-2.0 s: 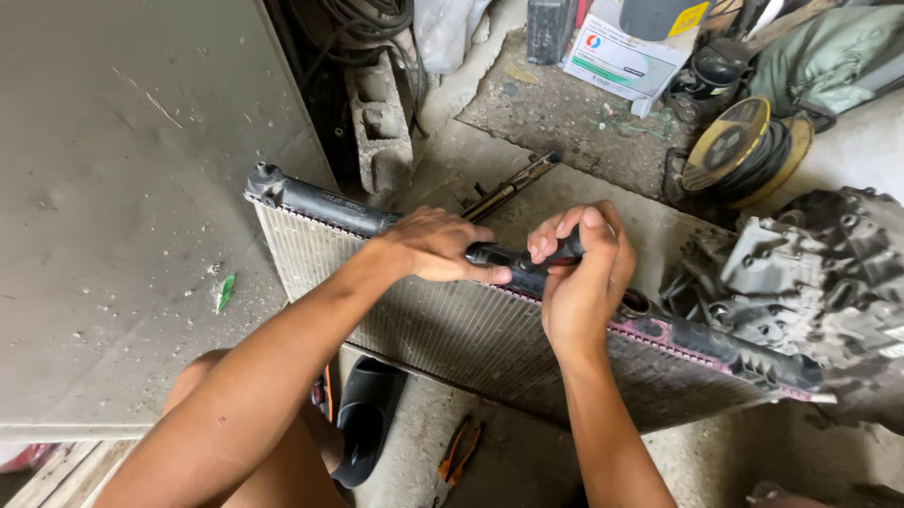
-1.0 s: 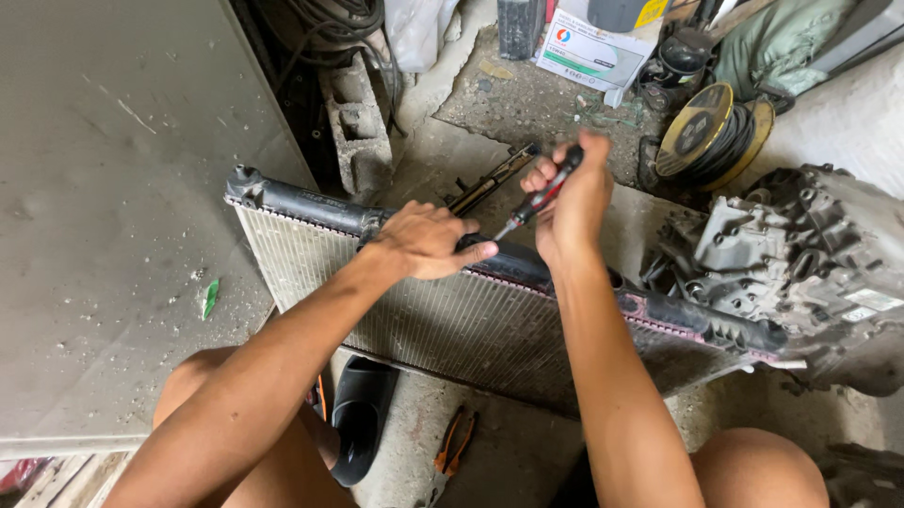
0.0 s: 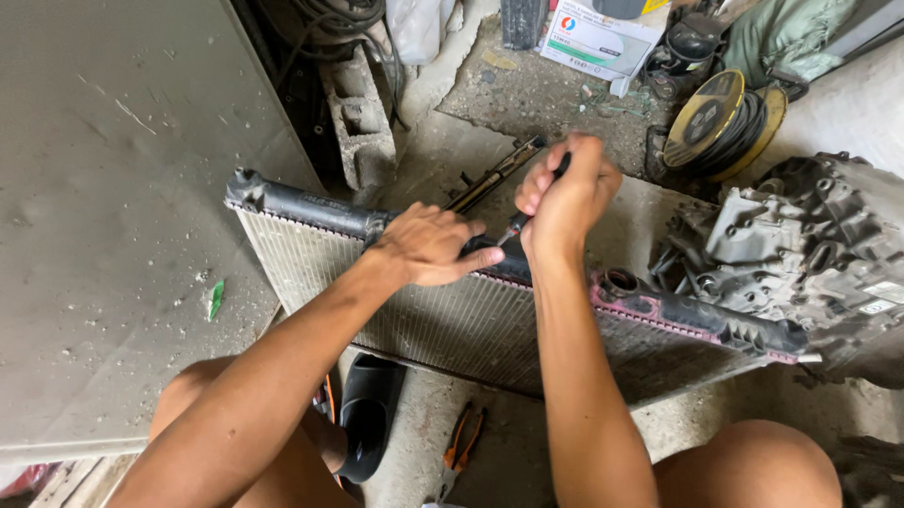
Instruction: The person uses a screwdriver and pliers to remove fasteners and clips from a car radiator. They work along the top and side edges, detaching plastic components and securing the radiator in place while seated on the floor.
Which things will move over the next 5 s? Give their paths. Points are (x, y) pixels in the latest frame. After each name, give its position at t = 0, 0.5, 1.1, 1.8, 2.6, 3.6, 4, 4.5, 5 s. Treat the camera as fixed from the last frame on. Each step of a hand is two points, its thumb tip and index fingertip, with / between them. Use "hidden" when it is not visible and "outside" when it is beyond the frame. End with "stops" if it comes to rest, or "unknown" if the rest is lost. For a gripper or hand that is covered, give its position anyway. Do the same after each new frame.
black and red screwdriver: (530, 207) (525, 210) (530, 194) (533, 204) (510, 189) (511, 186) (512, 181) (521, 186) (539, 201)
left hand: (500, 261)/(476, 230) (497, 262)/(477, 236) (500, 248)/(479, 232) (503, 249)/(479, 229) (495, 244)/(478, 230) (492, 244)/(478, 229) (490, 240)/(477, 228) (494, 241)/(474, 238) (503, 245)/(484, 226)
right hand: (581, 135)/(563, 159) (579, 146)/(554, 174) (582, 120)/(560, 152) (588, 133)/(567, 164) (551, 100)/(535, 137) (552, 99)/(534, 136) (555, 90)/(535, 127) (561, 99)/(549, 130) (604, 122)/(576, 153)

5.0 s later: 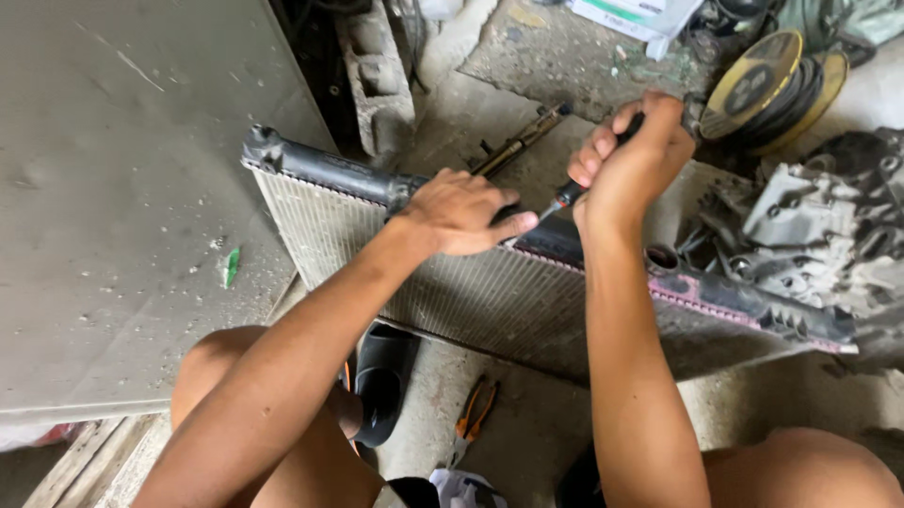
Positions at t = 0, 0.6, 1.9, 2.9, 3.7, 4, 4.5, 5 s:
car radiator: (511, 298) (508, 296) (509, 296) (504, 296) (502, 314) (497, 306) (488, 283) (488, 275)
black and red screwdriver: (579, 181) (589, 175) (557, 173) (555, 175) (544, 193) (569, 184) (715, 159) (820, 374)
left hand: (535, 226)/(512, 203) (536, 230)/(509, 200) (525, 232)/(512, 202) (518, 224)/(502, 212) (513, 232)/(474, 250) (525, 197)/(486, 227) (550, 194)/(512, 197) (558, 212)/(514, 187)
right hand: (664, 92)/(626, 127) (679, 86)/(643, 123) (625, 78)/(593, 121) (621, 82)/(593, 116) (591, 96)/(576, 125) (617, 68)/(602, 107) (684, 144)/(679, 185) (708, 339)/(731, 354)

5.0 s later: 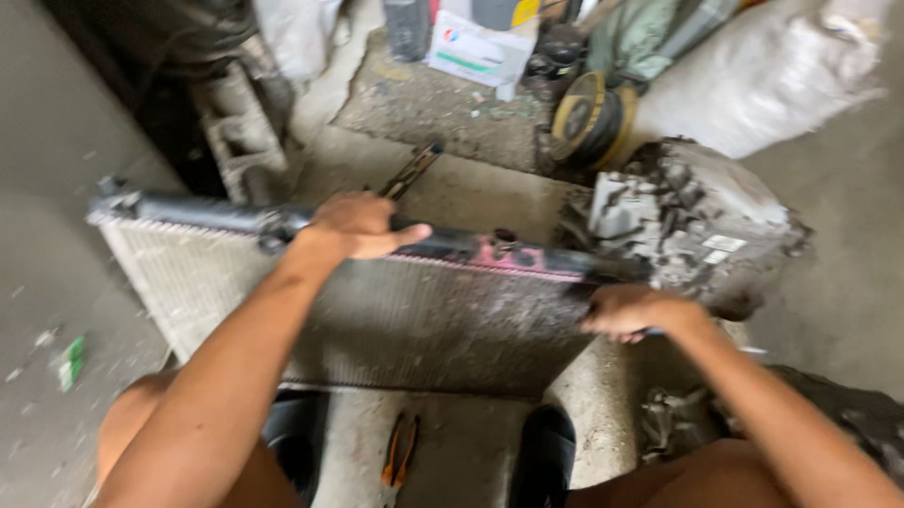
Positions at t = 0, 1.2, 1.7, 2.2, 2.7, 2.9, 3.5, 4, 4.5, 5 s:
car radiator: (374, 308) (374, 298) (376, 299) (381, 303) (382, 304) (383, 307) (389, 314) (392, 313) (386, 312) (382, 314)
black and red screwdriver: (661, 332) (640, 335) (637, 344) (636, 334) (625, 339) (624, 344) hidden hidden hidden hidden
orange-handled pliers: (398, 459) (398, 459) (398, 459) (398, 459) (398, 459) (398, 459) (398, 459) (386, 463) (373, 461) (353, 435)
left hand: (425, 236)/(385, 222) (429, 210)/(383, 215) (431, 213)/(386, 224) (434, 217)/(389, 224) (434, 217)/(387, 228) (435, 253)/(400, 226) (420, 263)/(403, 225) (434, 245)/(406, 231) (436, 237)/(406, 217) (434, 238)/(407, 220)
right hand: (578, 324)/(599, 333) (595, 322)/(604, 320) (606, 349)/(610, 348) (598, 319)/(595, 321) (581, 325)/(578, 304) (572, 341)/(572, 321) (419, 468)/(413, 438) (367, 462)/(365, 427) (384, 472)/(391, 449) (369, 430)/(380, 424)

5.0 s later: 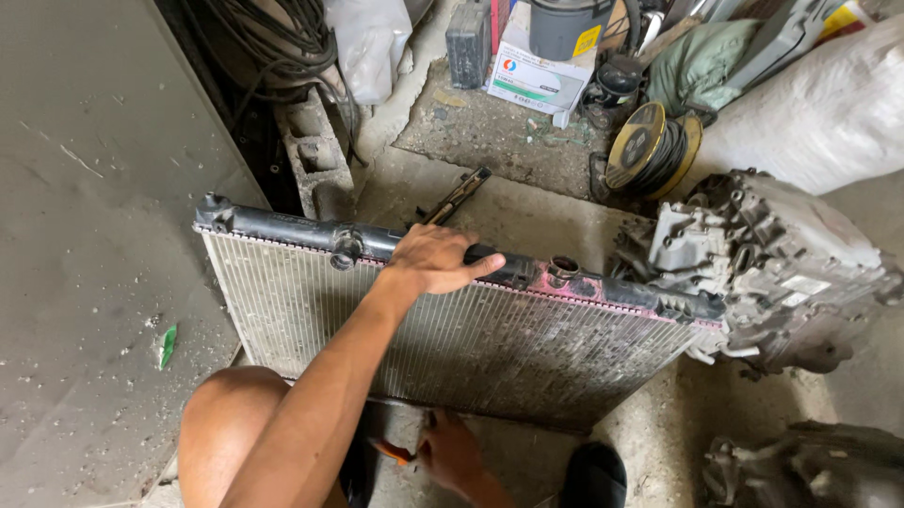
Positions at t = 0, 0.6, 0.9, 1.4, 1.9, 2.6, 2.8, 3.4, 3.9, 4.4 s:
orange-handled pliers: (401, 452) (392, 437) (392, 446) (455, 387) (478, 372) (548, 355) (586, 312) (556, 265) (542, 287) (550, 283)
left hand: (503, 259)/(473, 240) (501, 272)/(470, 249) (498, 271)/(469, 245) (500, 251)/(470, 240) (502, 248)/(469, 237) (502, 250)/(476, 248) (502, 247)/(479, 239) (482, 278)/(475, 258) stops
right hand: (419, 448)/(429, 444) (392, 449)/(400, 416) (381, 439)/(397, 414) (480, 362)/(437, 369) (547, 352)/(455, 345) (542, 359)/(537, 325) (584, 316)/(597, 249) (552, 261)/(560, 198) (531, 297)/(539, 237) (530, 281)/(590, 254)

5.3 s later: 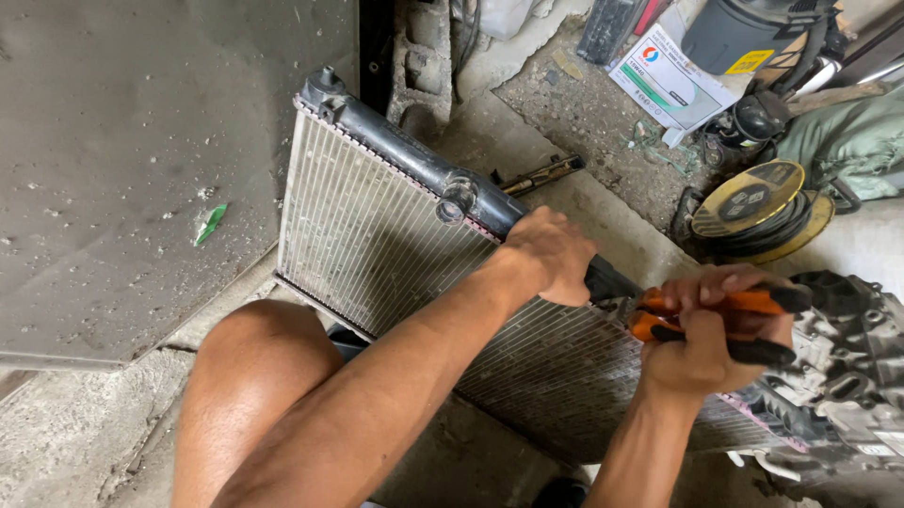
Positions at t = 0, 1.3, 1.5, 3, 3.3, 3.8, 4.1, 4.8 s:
car radiator: (508, 327) (498, 326) (499, 329) (545, 347) (540, 349) (514, 318) (505, 314) (514, 270)
black and red screwdriver: hidden outside outside outside outside outside outside (458, 466)
orange-handled pliers: (685, 316) (684, 335) (677, 356) (460, 496) (512, 416) stops
left hand: (578, 293)/(575, 266) (567, 292)/(573, 265) (570, 294)/(574, 270) (596, 309)/(586, 248) (576, 313)/(583, 243) (527, 291)/(546, 276) (531, 292)/(561, 284) (521, 241)/(565, 235)
right hand: (702, 313)/(725, 300) (715, 331)/(733, 327) (707, 361)/(722, 356) (422, 437)/(418, 424) (440, 395)/(439, 381) (500, 471)/(503, 461) (451, 497)/(457, 490) (427, 472)/(437, 467)

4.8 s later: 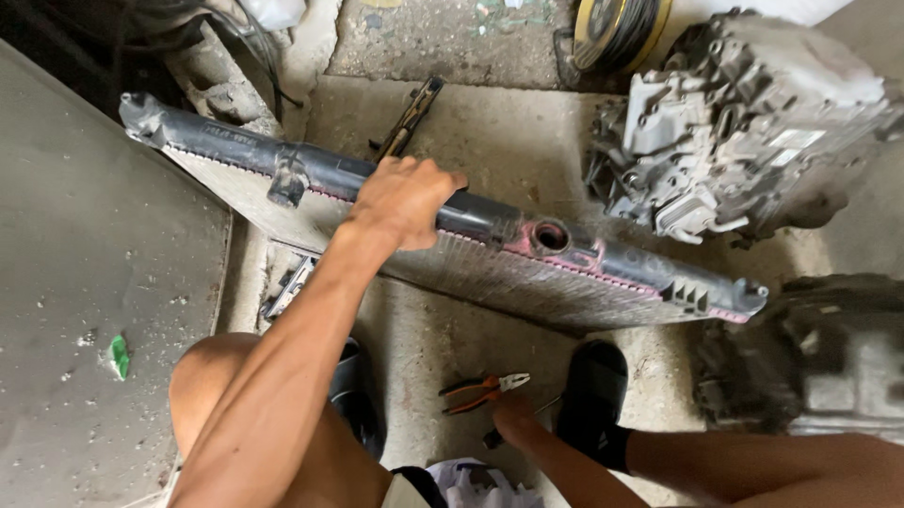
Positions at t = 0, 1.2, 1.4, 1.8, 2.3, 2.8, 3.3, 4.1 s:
car radiator: (431, 251) (404, 228) (397, 217) (383, 226) (403, 237) (399, 238) (392, 232) (413, 234)
black and red screwdriver: (517, 422) (608, 249) (682, 233) (741, 257) (741, 277) (742, 278) (736, 282) (750, 280)
left hand: (418, 225)/(453, 191) (456, 232)/(469, 179) (480, 235)/(490, 195) (558, 288)/(557, 238) (584, 292)/(584, 243) (574, 285)/(585, 240) (575, 280)/(579, 241) (623, 290)/(613, 242)
right hand: (501, 439)/(507, 429) (556, 268)/(564, 204) (608, 231)/(643, 209) (672, 263)/(719, 246) (677, 259)/(763, 275) (815, 283)/(734, 294) (853, 306)/(728, 305) (873, 287)/(776, 305)

